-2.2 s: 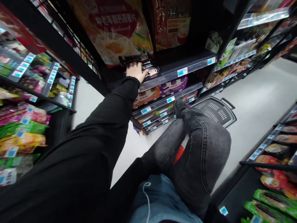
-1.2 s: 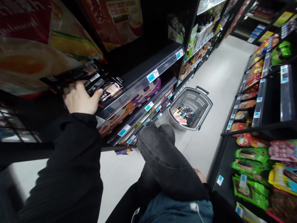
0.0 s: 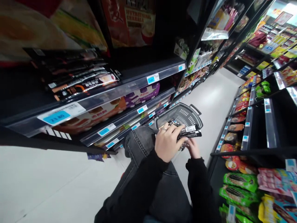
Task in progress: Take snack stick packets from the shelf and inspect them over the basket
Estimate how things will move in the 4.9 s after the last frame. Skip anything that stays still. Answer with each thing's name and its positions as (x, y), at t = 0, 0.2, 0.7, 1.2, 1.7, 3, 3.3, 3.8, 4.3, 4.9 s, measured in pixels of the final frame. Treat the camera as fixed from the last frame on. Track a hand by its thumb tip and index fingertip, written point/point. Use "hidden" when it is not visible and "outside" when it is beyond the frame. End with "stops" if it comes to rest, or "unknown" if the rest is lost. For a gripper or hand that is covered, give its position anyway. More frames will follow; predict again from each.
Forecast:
black snack stick packets (first bunch): (185, 131) (190, 139) (197, 141) (198, 146) (215, 142) (211, 147) (210, 147) (207, 135) (200, 137) (181, 142)
left hand: (185, 136)/(184, 125) (190, 143)/(188, 131) (194, 148)/(194, 141) (198, 153)/(194, 139) (196, 152)/(199, 144) (195, 172)/(204, 154) (195, 178)/(204, 153) (185, 139)/(185, 133) (185, 145)/(181, 136) (187, 140)/(186, 134)
right hand: (186, 138)/(183, 138) (202, 145)/(202, 131) (205, 148)/(210, 133) (209, 141)/(211, 138) (233, 130)/(238, 124) (227, 124)/(228, 129) (229, 121)/(230, 135) (238, 133)/(236, 135) (223, 144)/(226, 142) (178, 158)/(180, 160)

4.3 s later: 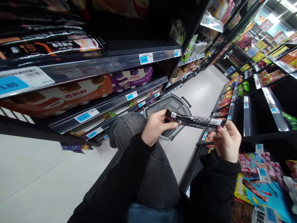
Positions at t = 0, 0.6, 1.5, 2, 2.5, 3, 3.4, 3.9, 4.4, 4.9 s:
black snack stick packets (first bunch): (195, 121) (174, 126) (196, 122) (175, 128) hidden hidden hidden hidden hidden hidden
black snack stick packets (second bunch): hidden hidden (48, 44) (48, 44) (48, 44) (41, 33) (153, 106) (170, 114) (172, 122) (166, 120)
left hand: (181, 127)/(177, 119) (182, 123)/(180, 118) (181, 125)/(179, 120) (87, 85)/(88, 77) (42, 55)/(31, 43) (17, 31)/(27, 32) (118, 106)/(131, 110) (150, 125)/(146, 107) (146, 123)/(144, 120) (153, 129)/(152, 112)
right hand: (217, 126)/(219, 125) (172, 141)/(173, 144) (220, 119)/(218, 122) (182, 128)/(184, 131) unknown

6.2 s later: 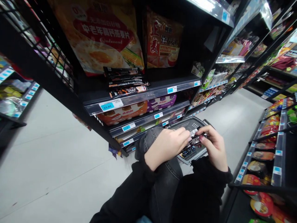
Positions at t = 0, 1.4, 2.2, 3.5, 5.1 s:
black snack stick packets (second bunch): (191, 139) (190, 127) (181, 124) (196, 132) (199, 133)
left hand: (190, 139)/(184, 141) (167, 119)/(168, 116) (169, 117)/(163, 111) (181, 143)/(182, 139) (183, 142)/(179, 143)
right hand: (198, 136)/(196, 135) (216, 124)/(217, 119) (199, 127)/(205, 119) (214, 123)/(215, 124) (217, 125)/(218, 125)

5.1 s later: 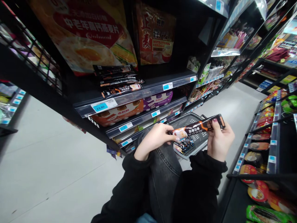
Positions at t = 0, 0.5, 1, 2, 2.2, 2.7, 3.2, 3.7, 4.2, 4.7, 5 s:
black snack stick packets (second bunch): (196, 129) (202, 136) hidden hidden hidden hidden hidden hidden hidden hidden hidden
black snack stick packets (third bunch): hidden (122, 90) (123, 87) (184, 122) (189, 128) (186, 136) (173, 129) (173, 129) (177, 130) (179, 133) (183, 132)
left hand: (180, 139)/(176, 140) (129, 100)/(129, 98) (120, 94)/(114, 89) (166, 126)/(174, 119) (177, 141)/(176, 117) (173, 134)/(173, 127) (160, 120)/(160, 116) (164, 126)/(166, 122) (176, 131)/(180, 127) (180, 129)/(177, 130) (183, 133)/(182, 129)
right hand: (213, 120)/(215, 120) (208, 136)/(210, 137) unknown

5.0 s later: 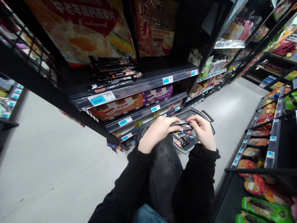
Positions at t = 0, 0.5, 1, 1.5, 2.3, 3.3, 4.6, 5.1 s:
black snack stick packets (third bunch): (182, 126) (188, 128) (201, 134) (171, 121) (188, 120) (190, 113) (186, 117) (179, 117)
left hand: (182, 127)/(182, 123) (193, 135)/(190, 131) (180, 144)/(185, 144) (156, 103)/(151, 98) (188, 137)/(189, 123) (167, 113)/(168, 105) (167, 120)/(164, 114) (164, 110)/(159, 109)
right hand: (188, 120)/(186, 122) (197, 119)/(197, 122) (231, 118)/(228, 124) (185, 138)/(185, 133) (196, 114)/(197, 114) (218, 116)/(213, 116) (208, 122)/(218, 110) (197, 121)/(201, 117)

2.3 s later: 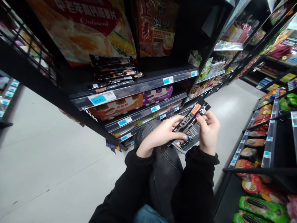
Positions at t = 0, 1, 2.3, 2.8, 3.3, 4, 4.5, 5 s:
black snack stick packets (third bunch): (189, 120) (191, 113) (188, 117) (180, 117) (176, 119) (172, 113) (180, 128) (183, 135)
black snack stick packets (fourth bunch): hidden hidden hidden hidden hidden (115, 81) (115, 81) (114, 75)
left hand: (189, 137)/(190, 123) (169, 113)/(170, 106) (170, 120)/(166, 114) (166, 110)/(161, 109) (179, 118)/(175, 119) (150, 100)/(153, 103) (113, 88)/(114, 83) (114, 84)/(110, 82)
right hand: (197, 115)/(198, 114) (219, 116)/(213, 116) (209, 122)/(218, 110) (198, 121)/(202, 117) (177, 127)/(178, 125) (191, 124)/(191, 127) unknown

